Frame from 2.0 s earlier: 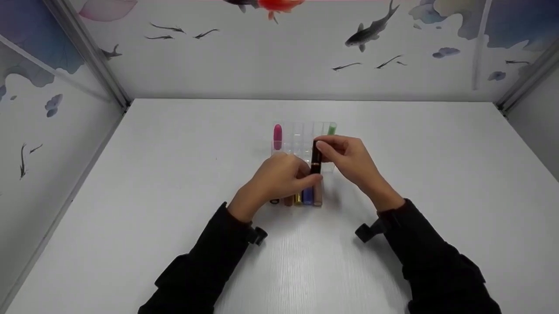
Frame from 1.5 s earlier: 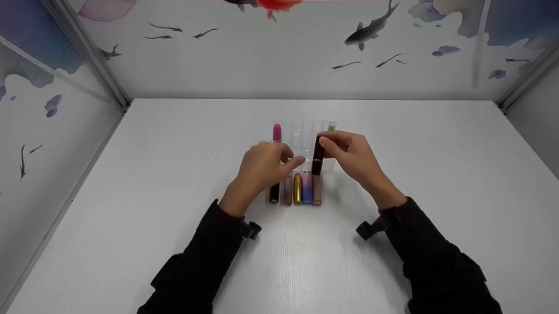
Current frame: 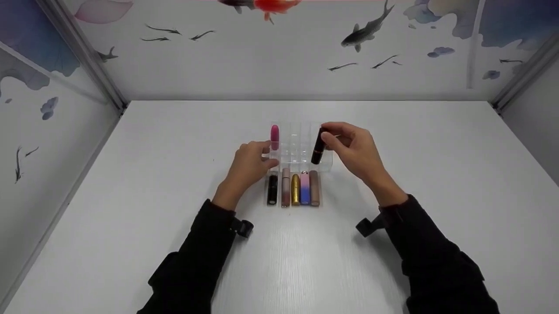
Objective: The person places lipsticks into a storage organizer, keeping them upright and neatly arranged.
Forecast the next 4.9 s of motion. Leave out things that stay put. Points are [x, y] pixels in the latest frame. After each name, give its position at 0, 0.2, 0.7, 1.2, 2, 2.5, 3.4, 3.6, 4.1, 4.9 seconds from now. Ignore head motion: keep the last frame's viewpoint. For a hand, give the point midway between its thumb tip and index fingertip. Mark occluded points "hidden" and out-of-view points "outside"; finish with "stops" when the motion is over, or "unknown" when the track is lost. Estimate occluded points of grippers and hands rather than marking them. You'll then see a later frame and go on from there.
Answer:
black lipstick with gold band: [319, 146] [322, 142] [323, 127] [319, 127] [317, 136] stops
right hand: [326, 134] [328, 131] [329, 118] [323, 120] [321, 127] [321, 128] [330, 133] [332, 138] [333, 149] [331, 157]

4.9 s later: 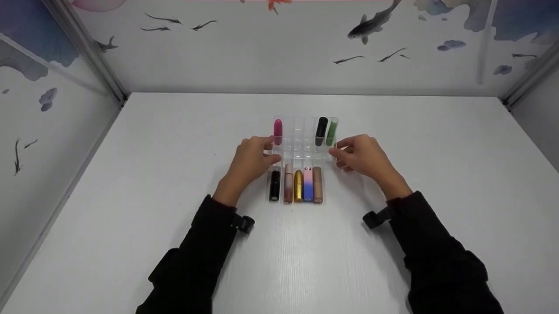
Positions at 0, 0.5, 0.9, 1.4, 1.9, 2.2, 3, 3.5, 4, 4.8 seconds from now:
black lipstick with clear cap: [275, 184] [275, 184] [275, 184] [275, 184] [275, 184] [275, 184] [275, 184] [276, 186] [280, 179] [292, 162]
left hand: [284, 150] [285, 150] [284, 150] [279, 162] [282, 173] [282, 175] [279, 173] [277, 176] [283, 170] [291, 151]

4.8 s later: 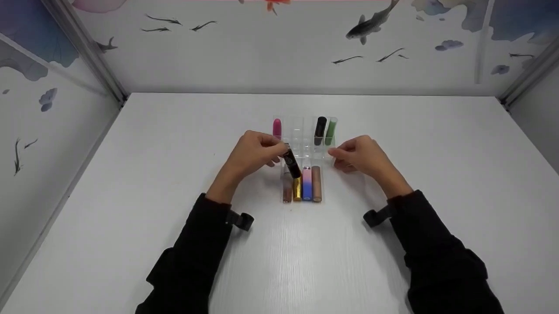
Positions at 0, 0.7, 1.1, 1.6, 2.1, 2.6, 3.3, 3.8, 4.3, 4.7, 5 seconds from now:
black lipstick with clear cap: [291, 161] [299, 144] [300, 145] [301, 145] [300, 145] [299, 147] [297, 153] stops
left hand: [290, 150] [293, 139] [295, 139] [295, 139] [295, 141] [296, 139] [301, 140] stops
right hand: [335, 157] [332, 142] [311, 160] [313, 162] [313, 162] [309, 168] [305, 177] stops

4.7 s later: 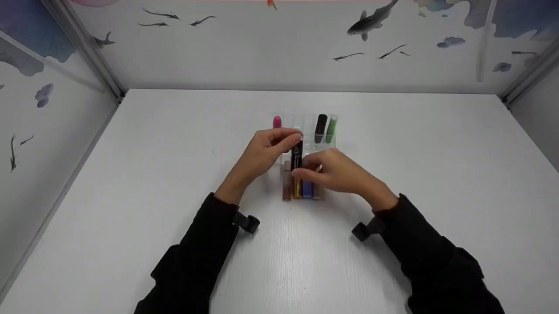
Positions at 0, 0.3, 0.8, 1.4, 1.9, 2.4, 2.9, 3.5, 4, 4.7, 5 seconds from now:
black lipstick with clear cap: [297, 153] [296, 153] [296, 153] [294, 152] [295, 152] [294, 150] [290, 127] [288, 119] [289, 124] stops
left hand: [305, 138] [304, 138] [303, 138] [302, 137] [302, 137] [301, 136] [298, 118] [295, 111] [295, 116] stops
right hand: [303, 178] [304, 174] [327, 151] [338, 149] [337, 153] stops

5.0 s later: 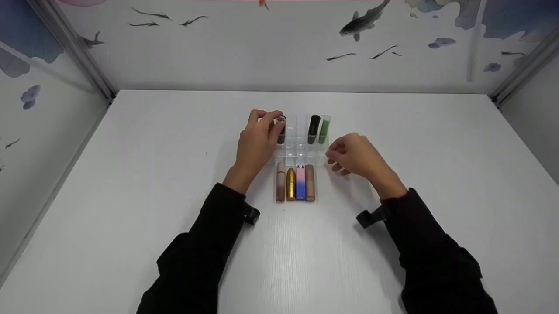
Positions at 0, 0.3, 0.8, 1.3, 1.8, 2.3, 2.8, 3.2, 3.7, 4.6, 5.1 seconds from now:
left hand: [287, 120] [283, 120] [269, 142] [274, 151] stops
right hand: [330, 157] [330, 157] [330, 157] [330, 157] [331, 157] [330, 156] [330, 157] [330, 157] [331, 157] [316, 164] [314, 177]

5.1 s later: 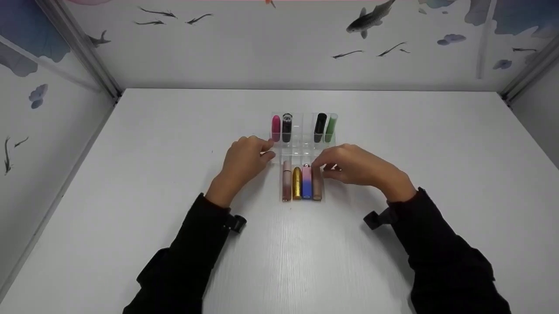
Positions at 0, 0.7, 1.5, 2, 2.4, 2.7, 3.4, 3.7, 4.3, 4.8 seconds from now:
beige lipstick tube: [317, 182] [318, 183] [319, 188] [319, 191] [318, 188] [318, 181] [313, 160] [312, 155] [309, 150] [307, 151]
left hand: [279, 151] [279, 151] [280, 151] [279, 151] [278, 151] [278, 150] [278, 149] [279, 148] [298, 155] [300, 154]
right hand: [321, 176] [321, 177] [324, 182] [326, 184] [327, 182] [328, 177] [327, 163] [327, 159] [323, 156] [320, 156]

